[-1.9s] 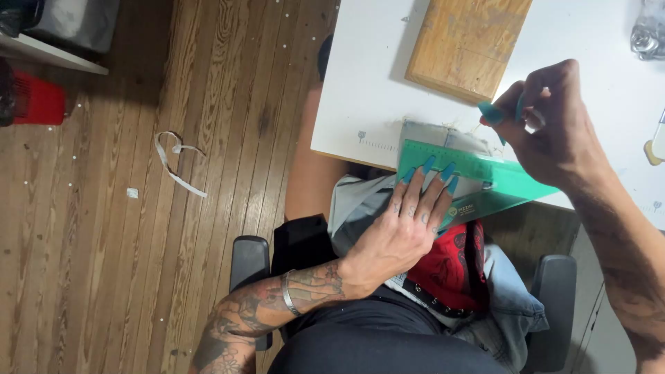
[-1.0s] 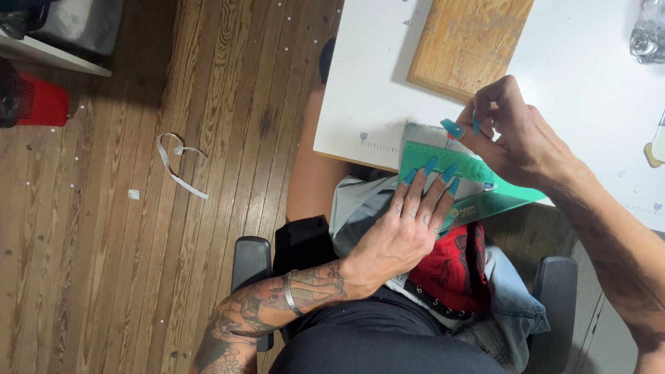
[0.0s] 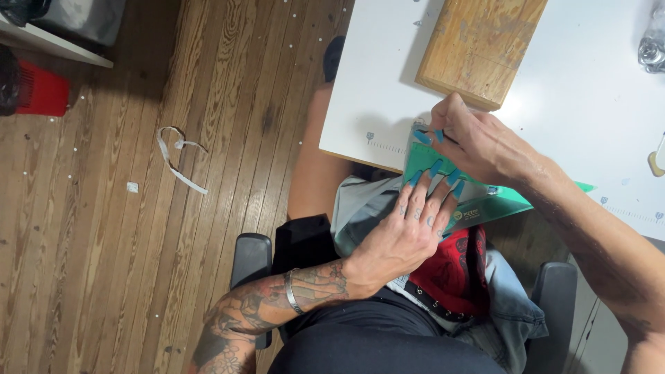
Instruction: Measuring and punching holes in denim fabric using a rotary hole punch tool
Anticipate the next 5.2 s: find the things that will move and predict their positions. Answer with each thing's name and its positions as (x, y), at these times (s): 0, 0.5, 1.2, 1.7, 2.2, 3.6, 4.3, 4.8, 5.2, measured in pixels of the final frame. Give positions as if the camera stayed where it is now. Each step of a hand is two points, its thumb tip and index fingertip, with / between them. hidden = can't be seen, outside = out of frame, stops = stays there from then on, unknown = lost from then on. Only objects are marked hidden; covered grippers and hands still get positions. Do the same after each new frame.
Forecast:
green transparent set square: (465, 190) (465, 189) (468, 186) (469, 186) (474, 179) (578, 130) stops
light denim garment with red panel: (443, 252) (443, 252) (443, 252) (443, 252) (443, 252) (469, 280) (497, 318) (488, 319) (488, 324)
left hand: (441, 224)/(454, 194) (440, 225)/(452, 195) (433, 226)/(458, 196) (448, 229)/(464, 198) (469, 229)/(495, 210) (491, 214)/(506, 167) (537, 326)/(492, 303) (504, 285)/(480, 276) (488, 261)/(492, 239)
right hand: (434, 138)/(441, 125) (433, 142)/(440, 136) (429, 143)/(438, 132) (627, 116)/(647, 126) (574, 199)/(629, 159) (545, 215)/(530, 208) (604, 234)/(590, 243) (596, 248)/(566, 244) (549, 246)/(540, 258)

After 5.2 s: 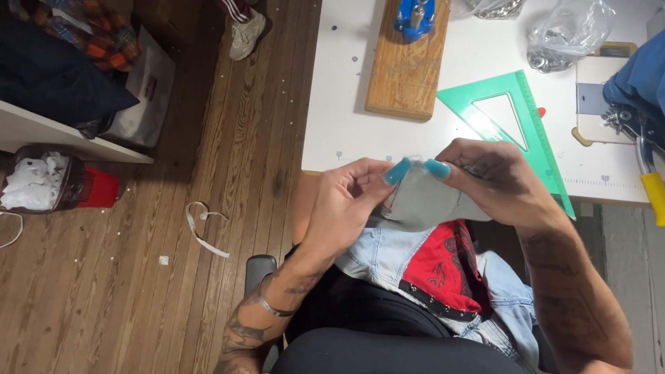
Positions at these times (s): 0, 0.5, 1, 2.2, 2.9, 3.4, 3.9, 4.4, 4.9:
green transparent set square: (506, 125) (506, 125) (506, 125) (506, 125) (456, 156) (422, 177) (418, 185) (424, 188) (415, 185)
light denim garment with red panel: (426, 249) (427, 235) (412, 199) (403, 167) (400, 185) (394, 191) (401, 205) (404, 202) (402, 209)
left hand: (395, 183)/(399, 172) (409, 164)/(417, 157) (366, 133)/(363, 135) (367, 158)/(370, 136) (377, 187)/(377, 149) (330, 139)/(330, 111) (368, 126)/(362, 118) (366, 115)/(365, 115) (356, 118)/(359, 119)
right hand: (434, 166)/(437, 180) (435, 150)/(440, 165) (420, 124)/(414, 117) (527, 149)/(540, 147) unknown

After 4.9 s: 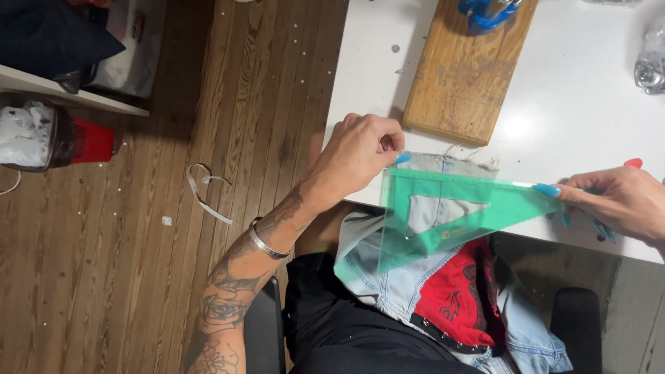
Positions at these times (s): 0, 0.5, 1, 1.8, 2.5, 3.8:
left hand: (394, 152)/(398, 155) (394, 151)/(394, 150) (389, 150)/(390, 137) (413, 278)/(405, 214) (411, 276)/(406, 216) (408, 278)/(400, 216)
right hand: (553, 188)/(559, 210) (549, 183)/(563, 210) (552, 183)/(570, 211) (552, 189)/(566, 214) (592, 178)/(623, 206) (479, 149)/(476, 141)

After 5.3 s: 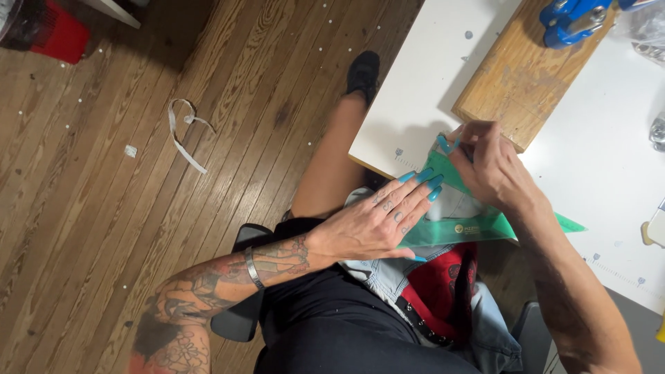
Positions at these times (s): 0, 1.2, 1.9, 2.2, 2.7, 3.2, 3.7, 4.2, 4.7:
green transparent set square: (465, 206) (503, 285) (662, 260) outside (633, 223) stops
light denim garment with red panel: (436, 268) (436, 268) (434, 268) (435, 263) (447, 286) (454, 304) (448, 302) (456, 312) (452, 304)
small red tailor's chalk: hidden (641, 201) (649, 212) (652, 217) stops
left hand: (421, 253)/(432, 200) (411, 299)/(427, 269) (502, 201)/(542, 152) (483, 201)/(487, 181) (523, 307)/(532, 298) outside/(601, 343) outside/(512, 361) outside (488, 321)/(471, 313)
right hand: (454, 149)/(466, 142) (644, 205)/outside outside outside/(663, 310) (490, 316)/(573, 270) (612, 373)/(571, 338) outside outside/(523, 357) (629, 341)/outside

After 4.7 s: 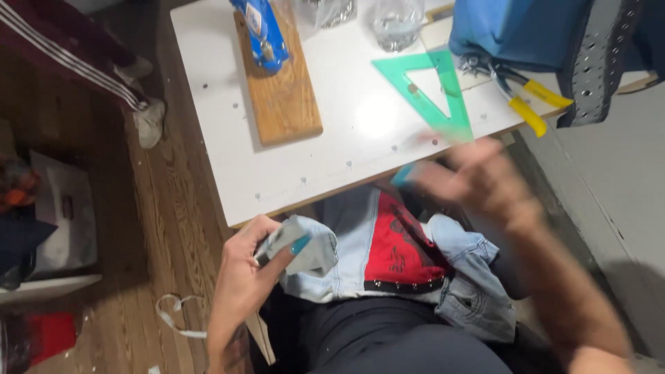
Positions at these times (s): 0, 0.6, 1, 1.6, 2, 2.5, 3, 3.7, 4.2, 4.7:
light denim garment with red panel: (379, 252) (375, 259) (365, 264) (301, 273) (328, 299) (318, 299) (281, 274) (288, 280) (276, 284) (287, 297)
rotary hole punch with yellow handles: (506, 83) (517, 106) (452, 171) (443, 201) (343, 191) (354, 231) (396, 275) (389, 279) (391, 261) (380, 251)
left hand: (301, 244)/(293, 249) (281, 240)/(273, 259) (277, 239)/(280, 238) (256, 259)/(245, 269) (276, 286)/(280, 283) (248, 272)/(262, 294) (215, 269)/(225, 294) (218, 272)/(226, 300) (216, 277)/(247, 268) (238, 261)/(266, 263)
right hand: (422, 171)/(426, 143) (519, 129)/(541, 137) (476, 218)/(462, 192) (417, 237)/(420, 243) (306, 262)/(316, 245) (334, 251)/(330, 247) (409, 285)/(398, 275) (429, 304)/(413, 268) (423, 278)/(413, 257) (387, 274)/(390, 270)

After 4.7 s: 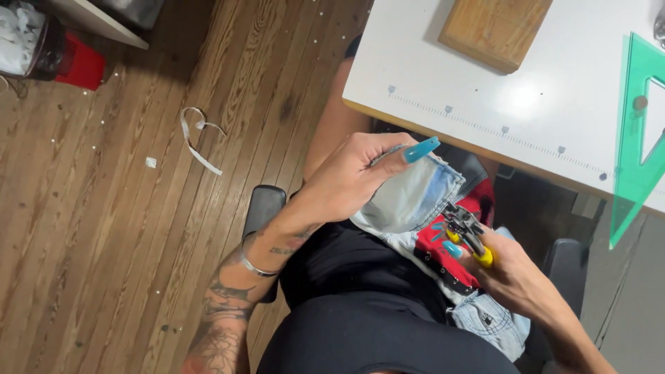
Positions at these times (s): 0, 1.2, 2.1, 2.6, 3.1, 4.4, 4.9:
light denim garment with red panel: (442, 229) (437, 247) (429, 243) (453, 162) (490, 32) (440, 144) (469, 119)
rotary hole punch with yellow handles: (467, 229) (507, 234) (532, 235) (653, 210) (512, 182) outside (640, 85)
left hand: (414, 150)/(418, 171) (429, 157)/(392, 179) (485, 195)/(476, 203) unknown
right hand: (463, 254)/(467, 252) (512, 273)/(508, 250) (550, 267)/(530, 227) (603, 246)/(554, 221) (473, 198)/(473, 174) (662, 120)/(629, 100) (585, 116)/(573, 87)

